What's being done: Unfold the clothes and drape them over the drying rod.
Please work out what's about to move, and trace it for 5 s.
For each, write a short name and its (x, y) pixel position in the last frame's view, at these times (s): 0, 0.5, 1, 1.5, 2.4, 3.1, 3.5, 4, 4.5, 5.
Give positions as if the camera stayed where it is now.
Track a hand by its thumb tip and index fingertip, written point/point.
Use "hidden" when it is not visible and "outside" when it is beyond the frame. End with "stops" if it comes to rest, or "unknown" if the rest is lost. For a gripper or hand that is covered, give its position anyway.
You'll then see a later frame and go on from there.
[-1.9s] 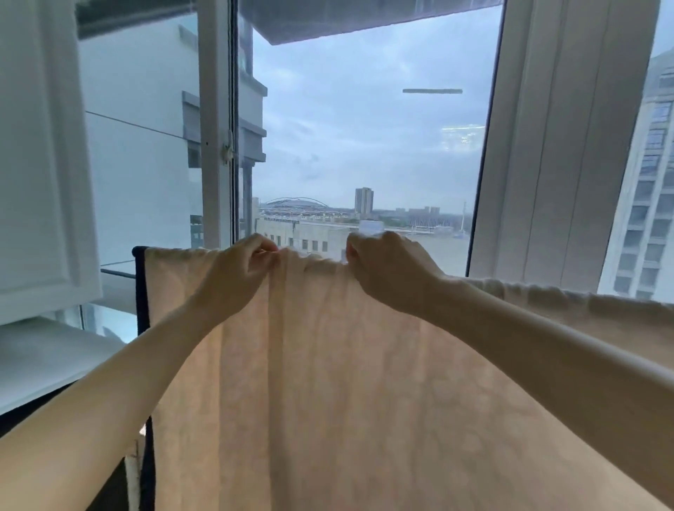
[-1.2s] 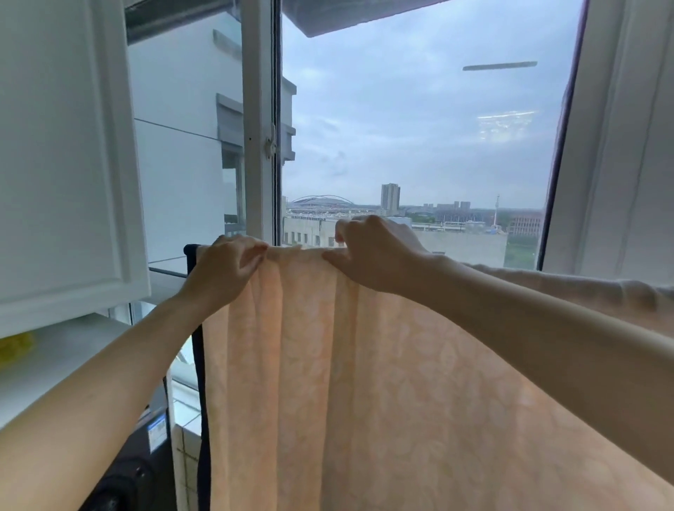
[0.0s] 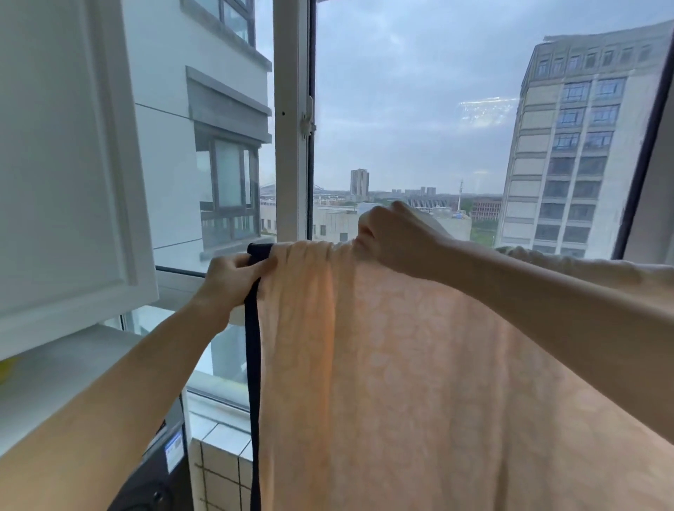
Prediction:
peach leaf-patterned sheet with dark trim: (437, 385) (367, 365) (318, 388) (357, 390) (337, 382) (410, 389) (435, 381) (496, 393) (548, 401) (619, 428)
left hand: (278, 256)/(272, 263) (175, 232)/(174, 234) (120, 321)/(116, 323) (240, 280)/(245, 285) (194, 261)/(198, 271) (285, 246)/(287, 245) (313, 242)/(318, 247) (412, 253)/(416, 244) (436, 245)/(430, 266) (464, 237)/(449, 276)
right hand: (360, 231)/(377, 246) (316, 220)/(324, 229) (278, 222)/(280, 229) (269, 227)/(279, 240) (313, 220)/(311, 231) (369, 243)/(377, 253) (420, 226)/(426, 234) (494, 243)/(493, 245) (564, 241)/(568, 252) outside

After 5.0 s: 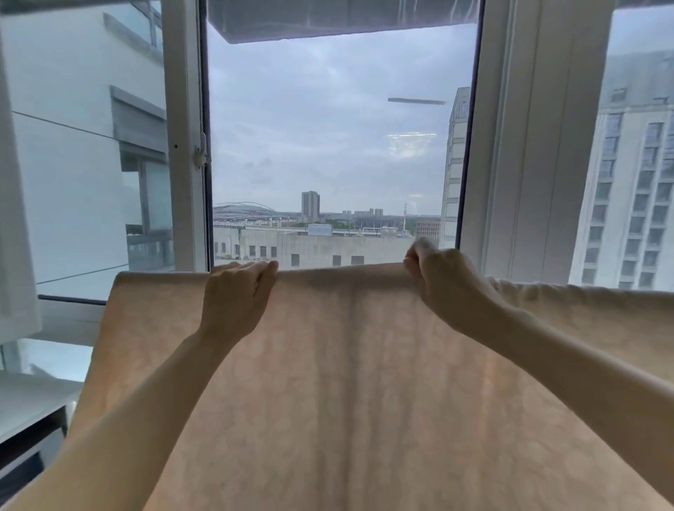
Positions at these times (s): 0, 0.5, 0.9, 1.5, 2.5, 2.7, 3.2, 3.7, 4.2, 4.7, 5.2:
peach leaf-patterned sheet with dark trim: (369, 395) (411, 408) (431, 402) (436, 403) (473, 404) (485, 406) (523, 407) (561, 395) (576, 407) (662, 423) outside
left hand: (272, 258)/(264, 290) (380, 276)/(377, 272) (389, 277)/(386, 273) (426, 302)/(415, 276) (436, 304)/(420, 274) (454, 309)/(441, 273) (540, 320)/(517, 280) (565, 310)/(534, 283) (585, 321)/(556, 279) (665, 332)/(625, 290) outside/(634, 297)
right hand: (412, 260)/(416, 269) (421, 260)/(420, 267) (455, 268)/(458, 277) (500, 279)/(500, 280) (559, 263)/(558, 266) (584, 268)/(587, 274) (591, 267)/(588, 274) (621, 279)/(620, 284) outside outside outside

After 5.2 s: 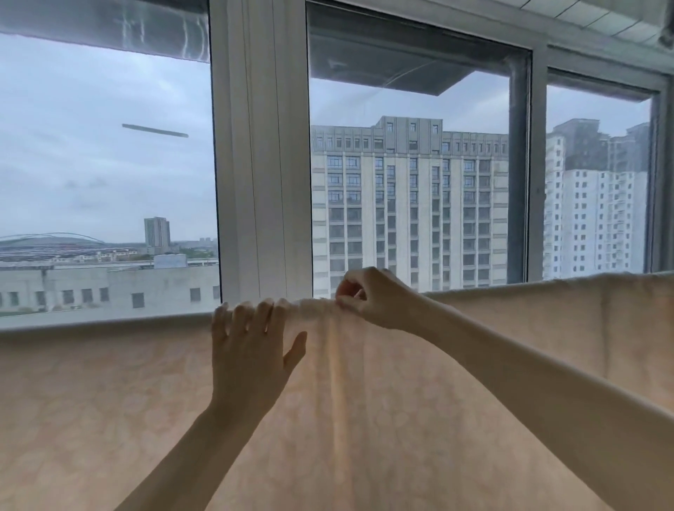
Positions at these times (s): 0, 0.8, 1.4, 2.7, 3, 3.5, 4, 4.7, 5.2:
peach leaf-patterned sheet with dark trim: (342, 406) (333, 416) (356, 412) (379, 393) (389, 397) (434, 398) (489, 389) (489, 392) (497, 384)
left hand: (298, 333)/(277, 314) (306, 330)/(287, 306) (376, 331)/(357, 298) (377, 331)/(358, 297) (395, 323)/(373, 296) (439, 324)/(420, 291) (467, 320)/(438, 293) (475, 312)/(435, 296) (505, 313)/(479, 288)
right hand: (335, 299)/(337, 299) (401, 278)/(401, 288) (403, 284)/(400, 292) (468, 276)/(464, 282) (478, 269)/(476, 277) (471, 270)/(469, 278) (501, 288)/(498, 284) (526, 271)/(524, 270) (535, 273)/(528, 271)

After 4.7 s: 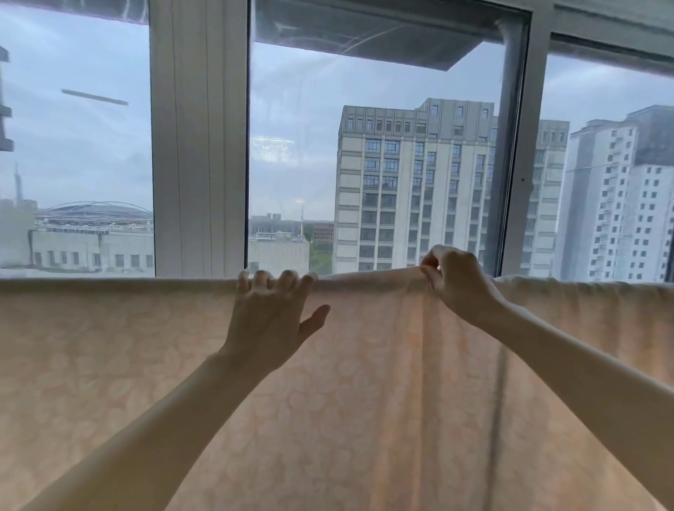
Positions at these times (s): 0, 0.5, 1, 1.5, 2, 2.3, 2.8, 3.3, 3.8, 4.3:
peach leaf-patterned sheet with dark trim: (337, 395) (352, 388) (364, 386) (369, 388) (368, 377) (372, 374) (395, 379) (437, 380) (458, 390) (467, 384)
left hand: (326, 306)/(303, 284) (367, 311)/(359, 280) (367, 309)/(355, 281) (370, 309)/(356, 281) (379, 309)/(364, 283) (385, 307)/(369, 281) (437, 308)/(416, 276) (478, 308)/(444, 283) (480, 305)/(442, 283) (479, 309)/(451, 277)
right hand: (424, 266)/(424, 266) (433, 269)/(427, 266) (442, 267)/(440, 268) (454, 276)/(445, 264) (447, 274)/(447, 275) (460, 279)/(455, 279) (463, 270)/(463, 272) (503, 283)/(500, 277) (519, 257)/(513, 255) (555, 270)/(552, 278)

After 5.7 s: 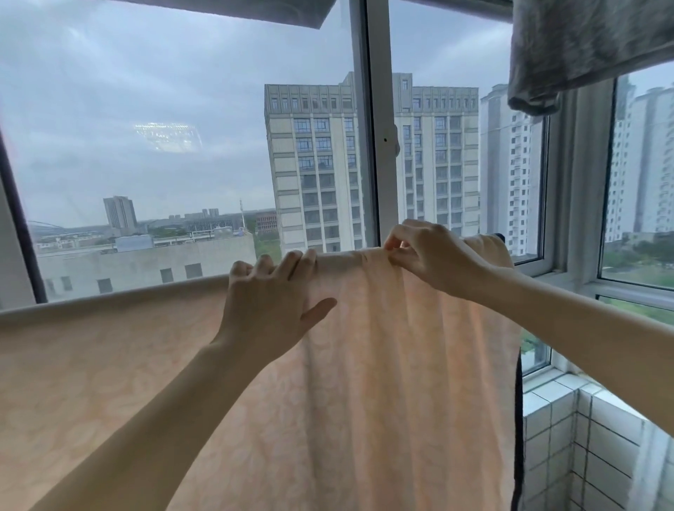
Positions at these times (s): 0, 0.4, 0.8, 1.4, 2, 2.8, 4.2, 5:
peach leaf-patterned sheet with dark trim: (290, 390) (295, 391) (321, 386) (348, 386) (363, 381) (415, 362) (430, 382) (427, 395)
left hand: (330, 297)/(304, 252) (327, 289)/(300, 251) (364, 281)/(342, 252) (397, 281)/(361, 258) (419, 273)/(381, 250) (458, 244)/(448, 243) (484, 230)/(476, 242) (484, 238)/(477, 237)
right hand: (389, 256)/(388, 252) (427, 208)/(425, 208) (440, 227)/(437, 225) (453, 233)/(450, 241) (483, 211)/(475, 204) (492, 243)/(489, 239) (507, 275)/(504, 280) (506, 251)/(496, 245)

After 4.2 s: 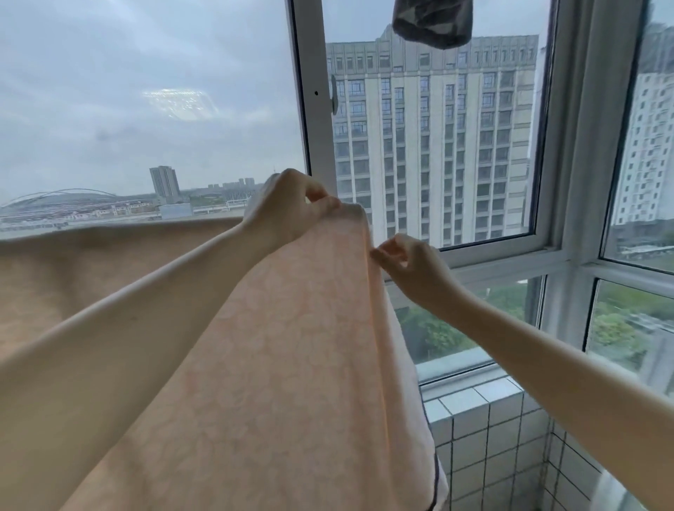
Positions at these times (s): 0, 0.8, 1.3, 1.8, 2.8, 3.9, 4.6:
peach leaf-patterned sheet with dark trim: (242, 369) (235, 382) (147, 423) (140, 387) (109, 381) (161, 331) (55, 384)
left hand: (340, 196)/(330, 211) (333, 207)/(329, 205) (211, 227)/(208, 221) (201, 210)/(199, 216) (30, 229)/(42, 234) (44, 206)/(56, 215) outside
right hand: (372, 252)/(377, 257) (378, 223)/(369, 215) (299, 222)/(304, 214) (296, 191)/(297, 197) (302, 141)/(298, 156) (339, 148)/(338, 158) (66, 227)/(79, 226)

